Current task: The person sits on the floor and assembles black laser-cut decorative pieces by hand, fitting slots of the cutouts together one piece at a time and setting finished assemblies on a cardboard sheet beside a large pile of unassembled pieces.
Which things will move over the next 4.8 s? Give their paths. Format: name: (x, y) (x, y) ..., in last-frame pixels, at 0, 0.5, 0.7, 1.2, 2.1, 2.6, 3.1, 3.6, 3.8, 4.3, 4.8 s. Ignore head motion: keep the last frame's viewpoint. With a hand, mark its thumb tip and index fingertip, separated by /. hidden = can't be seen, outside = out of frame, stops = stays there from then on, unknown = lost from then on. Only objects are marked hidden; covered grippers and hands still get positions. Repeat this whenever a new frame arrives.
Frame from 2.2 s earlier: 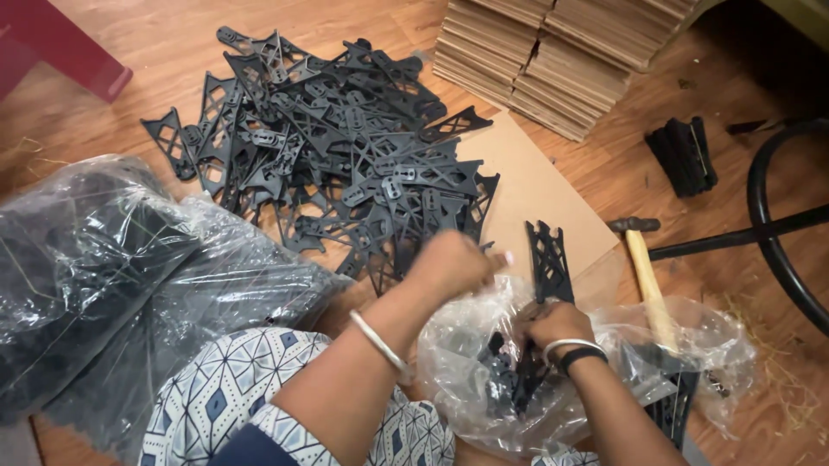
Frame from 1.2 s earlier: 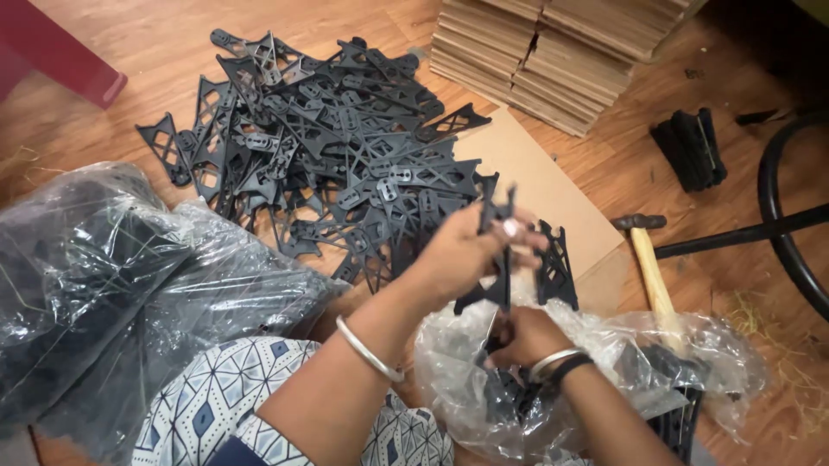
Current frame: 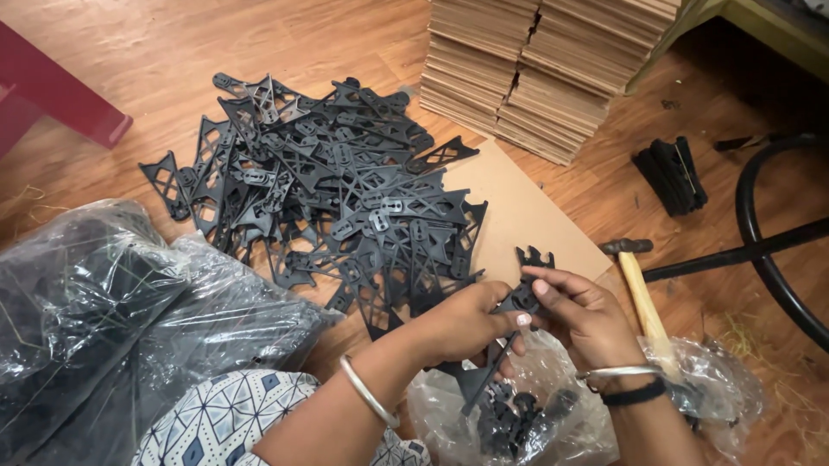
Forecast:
black lattice cutout piece: (482, 359) (483, 353) (482, 358) (470, 375) (473, 345) (474, 312) hidden hidden hidden hidden hidden
black lattice cutout piece: hidden hidden hidden hidden hidden (536, 277) (519, 270) (481, 293) (483, 297) (480, 329) (478, 337)
small black connector: (525, 298) (521, 301) (521, 301) (516, 320) (503, 289) hidden hidden hidden hidden hidden hidden
small black connector: hidden hidden hidden hidden hidden hidden hidden hidden hidden (549, 281) (522, 299)
left hand: (528, 316)/(530, 324) (512, 299)/(513, 311) (514, 304)/(518, 307) (520, 328)/(506, 327) (511, 286)/(491, 272) (473, 260)/(453, 257) (496, 249)/(475, 262) (489, 256)/(487, 264) (492, 254)/(495, 261) (494, 292)/(502, 275) (497, 311)/(509, 294)
right hand: (546, 288)/(528, 274) (533, 300)/(523, 285) (533, 300)/(522, 287) (525, 319)/(524, 314) (514, 308)/(512, 315) (513, 312)/(523, 298) (530, 306)/(558, 281) (500, 395)/(501, 374) (497, 386)/(495, 373) (547, 292)/(554, 260) (533, 303)/(517, 283)

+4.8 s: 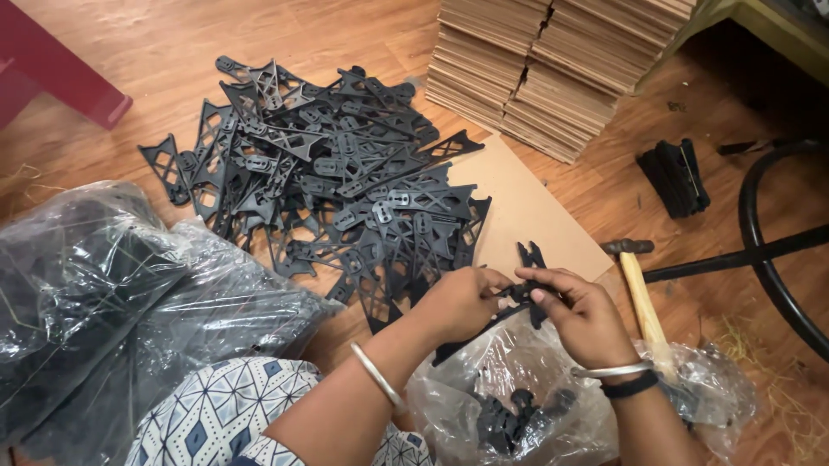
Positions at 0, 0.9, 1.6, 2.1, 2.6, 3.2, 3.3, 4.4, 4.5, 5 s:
black lattice cutout piece: (477, 329) (477, 347) (482, 351) (500, 340) (497, 344) (483, 337) (443, 279) hidden hidden hidden
black lattice cutout piece: hidden hidden hidden hidden hidden hidden (540, 278) (478, 294) (484, 298) (493, 322)
small black connector: (522, 293) (524, 300) (532, 301) (534, 288) (525, 283) (509, 278) hidden hidden hidden hidden
left hand: (497, 304)/(509, 288) (512, 308)/(515, 308) (527, 303)/(524, 308) (537, 297)/(527, 299) (518, 290)/(507, 292) (497, 279)/(489, 281) (440, 217)/(436, 220) (499, 251)/(494, 256) (496, 257)/(500, 262) (523, 290)/(530, 288)
right hand: (533, 297)/(518, 276) (544, 291)/(534, 277) (545, 303)/(538, 291) (544, 289)/(541, 278) (537, 288)/(533, 267) (514, 299)/(514, 296) (523, 299)/(555, 290) (513, 404)/(504, 373) (514, 367)/(516, 347) (553, 274)/(548, 253)

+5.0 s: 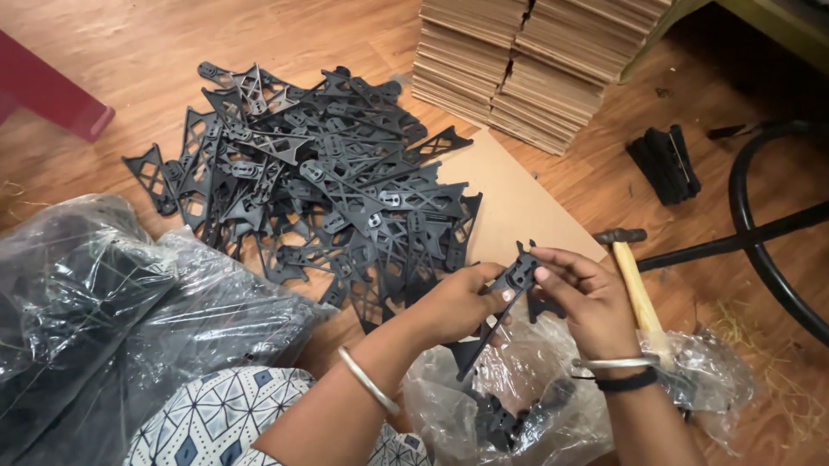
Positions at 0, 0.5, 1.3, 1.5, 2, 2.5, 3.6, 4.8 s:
black lattice cutout piece: (484, 326) (482, 333) (465, 348) (464, 348) (463, 341) (471, 326) hidden hidden
black lattice cutout piece: (540, 295) (540, 295) (540, 295) (540, 295) (540, 295) (540, 295) (447, 312) (457, 348)
small black connector: (521, 272) (520, 275) (507, 290) (504, 294) (490, 276) (476, 266) hidden hidden
left hand: (513, 293)/(520, 291) (517, 289)/(516, 284) (509, 299)/(500, 295) (509, 305)/(494, 303) (482, 282)/(475, 280) (458, 271)/(459, 272) (493, 264)/(481, 257) (507, 295)/(503, 304)
right hand: (542, 276)/(537, 254) (545, 275)/(538, 257) (519, 290)/(513, 282) (515, 293)/(510, 290) (503, 294)/(492, 295) (511, 296)/(505, 297) (497, 351)/(499, 353) (517, 298)/(505, 282)

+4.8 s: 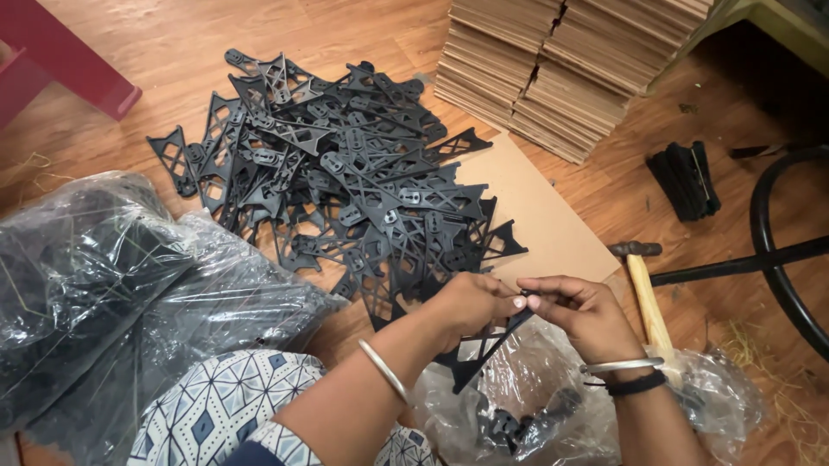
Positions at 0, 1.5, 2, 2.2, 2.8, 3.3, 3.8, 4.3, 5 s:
black lattice cutout piece: (482, 347) (495, 241) hidden hidden hidden hidden hidden hidden hidden
bundle of black cutout pieces: (680, 446) (680, 446) (680, 446) (680, 446) (680, 446) (680, 446) (713, 406) (588, 368) (558, 327)
pile of black cutout pieces: (334, 185) (334, 185) (293, 142) (290, 137) (284, 157) stops
clear plastic bag of small black parts: (516, 395) hidden hidden hidden hidden (490, 351) (505, 388) (554, 421) (554, 421)
left hand: (525, 300)/(519, 309) (507, 237)/(449, 203) unknown
right hand: (535, 304)/(523, 287) (519, 244)/(512, 248) (360, 140)/(421, 138) (329, 109)/(390, 107) (398, 318)/(404, 302) (643, 358)/(666, 342) (742, 383)/(771, 391) (651, 326)/(641, 315) (541, 342)/(549, 340)

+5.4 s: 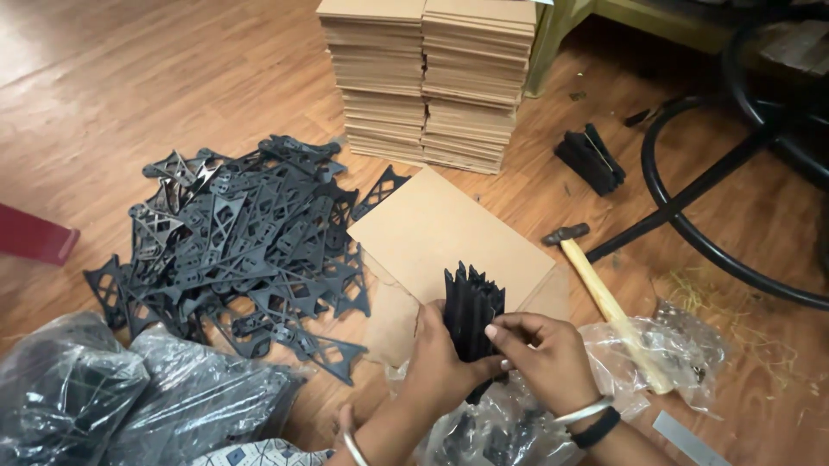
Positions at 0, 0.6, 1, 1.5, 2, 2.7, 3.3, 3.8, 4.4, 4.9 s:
bundle of black cutout pieces: (471, 321) (509, 314) (511, 319) (535, 320) (557, 355) (411, 265) (453, 298) (473, 271) (478, 267) (437, 274)
left hand: (507, 359)/(447, 308) (509, 355)/(474, 291) (505, 369)/(481, 302) (520, 371)/(498, 300) (534, 408)/(526, 334) (421, 273)/(410, 263) (461, 303)/(457, 304) (461, 300)/(435, 291) (471, 320)/(437, 299) (419, 286)/(429, 276)
right hand: (493, 331)/(492, 330) (615, 261)/(586, 321) (672, 252)/(603, 315) (675, 253)/(636, 324) (624, 273)/(621, 321) (700, 281)/(704, 298) (590, 294)/(589, 264) (482, 293)/(499, 258) (515, 262)/(522, 265) (459, 374)/(456, 366)

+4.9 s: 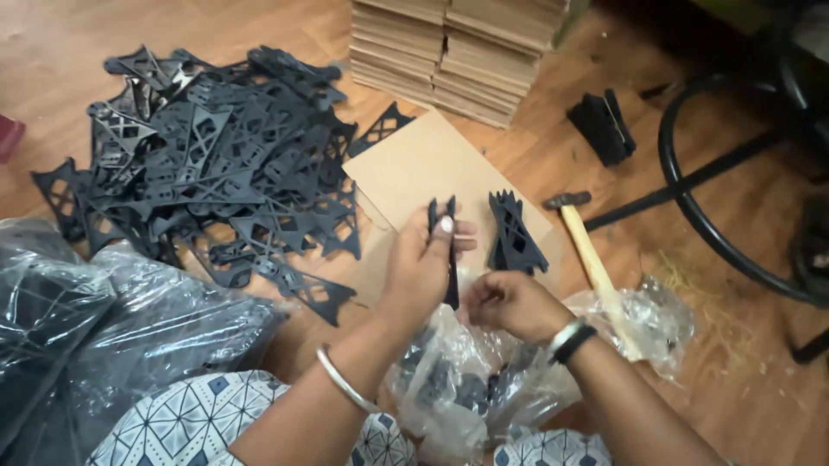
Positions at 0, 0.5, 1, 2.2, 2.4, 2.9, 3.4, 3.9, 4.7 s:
black lattice cutout piece: (444, 252) (460, 273) (471, 290) (459, 311) (461, 311) (465, 297) (386, 203) hidden hidden
black lattice cutout piece: hidden hidden hidden hidden hidden hidden hidden (449, 223) (463, 264)
bundle of black cutout pieces: (514, 234) (514, 234) (514, 234) (514, 234) (514, 234) (514, 234) (518, 210) stops
left hand: (447, 222)/(458, 212) (457, 209)/(479, 211) (491, 236)/(502, 245) (497, 259)/(484, 257) (493, 257)/(480, 259) (480, 242)/(476, 248) (355, 176)/(354, 179) (455, 202)/(452, 205) (480, 225)/(484, 209)
right hand: (471, 316)/(468, 309) (490, 362)/(486, 339) (543, 267)/(541, 256) (505, 253)/(496, 240) (501, 253)/(496, 240) (493, 253)/(490, 257) (502, 242)/(531, 223) (462, 265)/(486, 214) (517, 227)/(519, 211)

